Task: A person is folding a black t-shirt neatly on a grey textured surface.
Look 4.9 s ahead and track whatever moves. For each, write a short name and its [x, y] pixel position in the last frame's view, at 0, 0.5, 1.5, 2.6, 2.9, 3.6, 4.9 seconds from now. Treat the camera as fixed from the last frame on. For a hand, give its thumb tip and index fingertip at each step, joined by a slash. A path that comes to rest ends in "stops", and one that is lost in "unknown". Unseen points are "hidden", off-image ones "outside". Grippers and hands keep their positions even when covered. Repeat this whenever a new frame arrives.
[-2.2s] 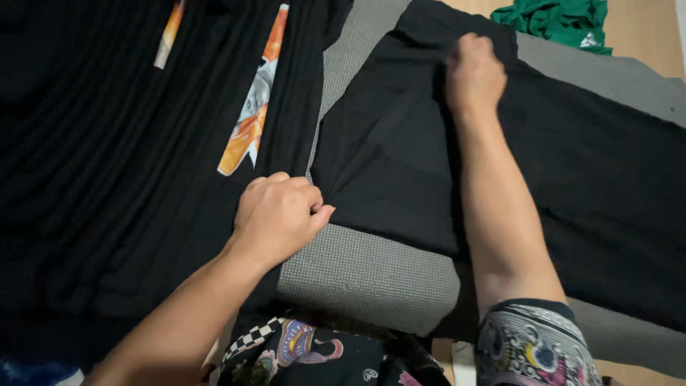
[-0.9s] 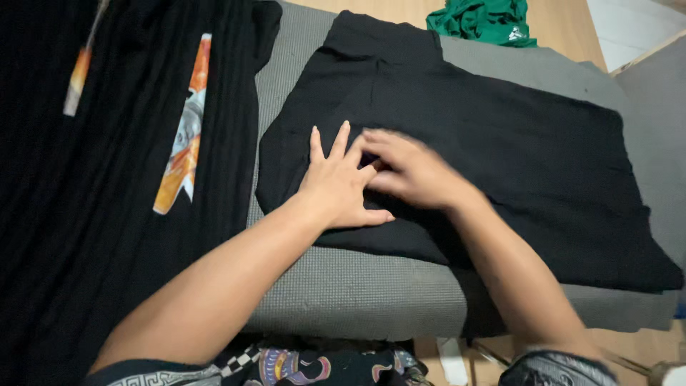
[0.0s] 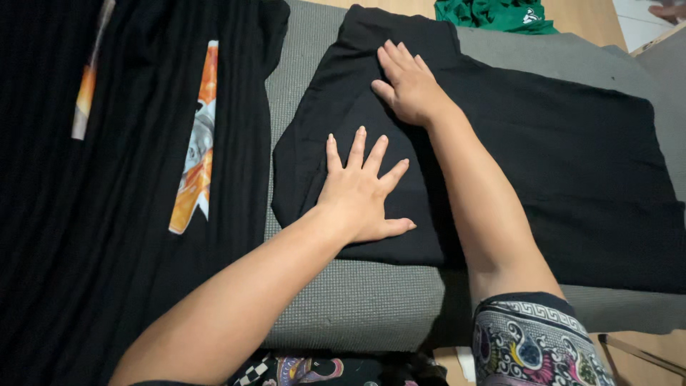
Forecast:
plain black t-shirt: [472, 159] [472, 159] [442, 144] [476, 156] [486, 161] [486, 161] [482, 157]
left hand: [414, 224]/[406, 163] [414, 224]/[406, 162] [426, 251]/[438, 213] [488, 235]/[490, 213] [496, 255]/[499, 209] [467, 259]/[467, 211] [358, 144]/[366, 132]
right hand: [377, 85]/[380, 51] [390, 93]/[377, 74] [638, 239]/[638, 225] [521, 190]/[525, 183] [573, 208]/[585, 191] [638, 234]/[680, 241] [449, 124]/[477, 81]

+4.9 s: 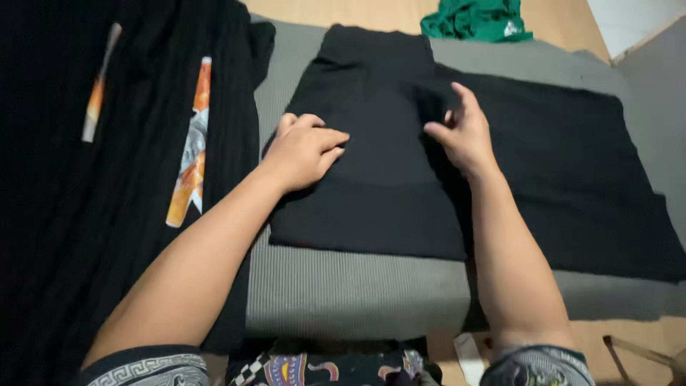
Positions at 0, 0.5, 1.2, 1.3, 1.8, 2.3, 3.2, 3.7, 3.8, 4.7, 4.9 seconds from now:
left hand: [339, 149]/[346, 138] [323, 132]/[328, 135] [328, 178]/[311, 179] [324, 180]/[309, 181] [326, 196]/[308, 203] [327, 129]/[322, 110] [326, 132]/[330, 126] [348, 160]/[351, 142] [362, 205]/[358, 148] [315, 165]/[302, 149] [317, 136]/[309, 135]
right hand: [426, 128]/[449, 86] [436, 183]/[441, 189] [426, 192]/[441, 194] [426, 197]/[438, 191] [432, 203]/[437, 190] [452, 165]/[460, 165] [451, 172]/[447, 169] [450, 148]/[440, 144] [428, 143]/[418, 140] [349, 228]/[338, 223] [362, 195]/[352, 187]

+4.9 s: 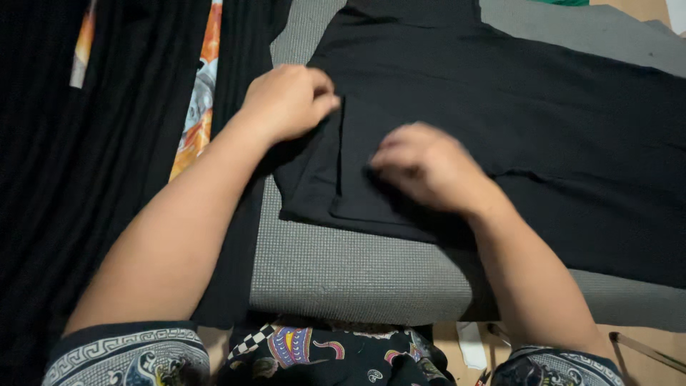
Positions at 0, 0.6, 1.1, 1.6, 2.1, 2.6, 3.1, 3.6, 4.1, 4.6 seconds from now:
left hand: [338, 104]/[329, 102] [373, 158]/[358, 117] [350, 163]/[331, 110] [375, 148]/[385, 119] [366, 129]/[364, 129] [356, 110]/[359, 116] [352, 92]/[339, 111] [353, 81]/[344, 86] [341, 70]/[350, 86] [340, 67]/[347, 109]
right hand: [385, 175]/[374, 166] [380, 150]/[370, 116] [372, 172]/[371, 130] [394, 150]/[391, 145] [407, 160]/[419, 144] [431, 158]/[445, 136] [464, 119]/[479, 112] [473, 73]/[477, 96] [474, 84]/[480, 98] [505, 118]/[485, 151]

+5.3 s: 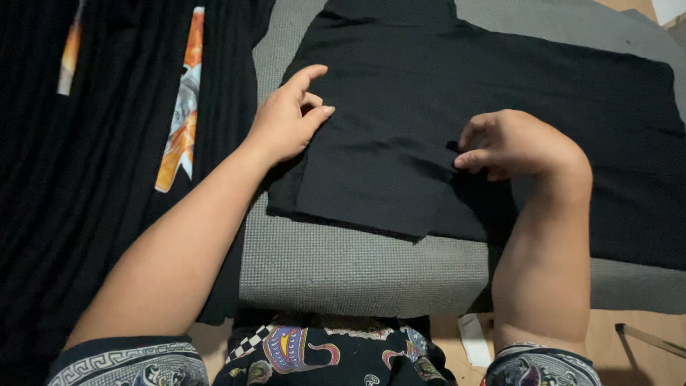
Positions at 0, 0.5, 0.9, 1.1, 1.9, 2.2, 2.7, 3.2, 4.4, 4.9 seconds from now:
left hand: [329, 109]/[325, 70] [327, 103]/[335, 100] [328, 103]/[330, 93] [332, 100]/[333, 81] [378, 219]/[365, 122] [376, 220]/[365, 122] [370, 219]/[367, 118] [422, 158]/[421, 136] [471, 142]/[468, 141] [516, 218]/[529, 188]
right hand: [458, 163]/[462, 156] [459, 158]/[442, 146] [472, 139]/[462, 138] [471, 118]/[466, 112] [384, 219]/[381, 161] [493, 211]/[488, 189] [563, 205]/[544, 184] [528, 206]/[531, 174] [523, 195]/[525, 165] [512, 153]/[515, 147]

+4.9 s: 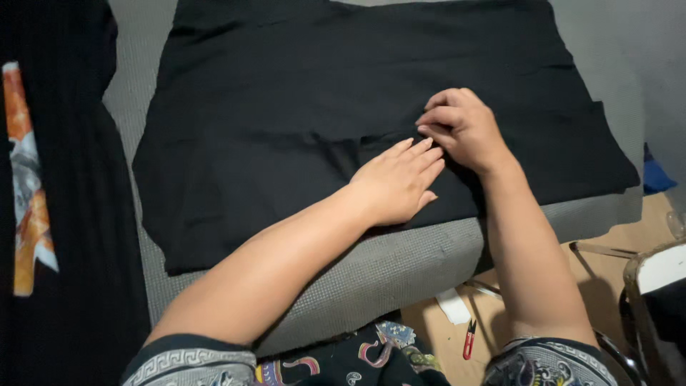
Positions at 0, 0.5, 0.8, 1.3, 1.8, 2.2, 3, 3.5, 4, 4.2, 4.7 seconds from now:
left hand: [435, 194]/[442, 159] [437, 200]/[446, 166] [437, 199]/[448, 162] [475, 204]/[482, 162] [477, 208]/[485, 162] [476, 221]/[491, 160] [472, 217]/[480, 161] [267, 165]/[283, 155] [306, 217]/[288, 145] [275, 216]/[257, 141] [188, 133]/[190, 126]
right hand: [419, 127]/[421, 120] [424, 117]/[425, 117] [495, 107]/[492, 100] [475, 117]/[477, 111] [537, 128]/[558, 106] [566, 114]/[581, 93] [540, 156]/[581, 135] [508, 153]/[532, 117] [316, 220]/[304, 143] [350, 203]/[345, 120] [273, 187]/[246, 135]

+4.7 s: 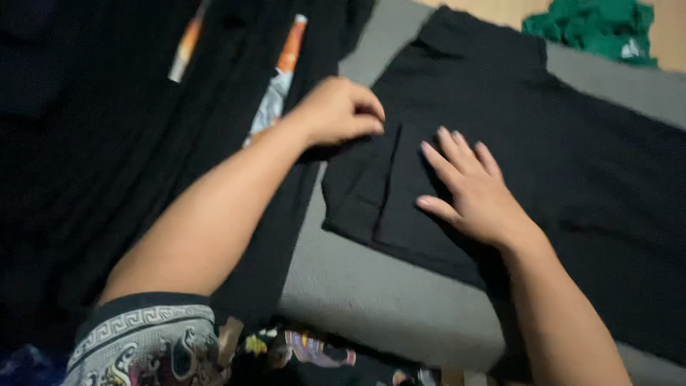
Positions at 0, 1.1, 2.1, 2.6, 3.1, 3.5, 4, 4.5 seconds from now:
plain black t-shirt: [541, 188] [537, 182] [546, 170] [544, 179] [548, 184] [548, 184] [548, 184] [533, 182]
left hand: [383, 122]/[384, 117] [374, 166]/[393, 131] [399, 120]/[412, 103] [400, 140]/[417, 108] [377, 105]/[359, 81] [380, 87]/[378, 70] [412, 116]/[398, 80] [403, 60]/[404, 30]
right hand: [423, 199]/[425, 146] [408, 222]/[398, 190] [550, 180]/[555, 175] [521, 197]/[520, 183] [540, 162]/[536, 147] [561, 170]/[567, 149] outside outside

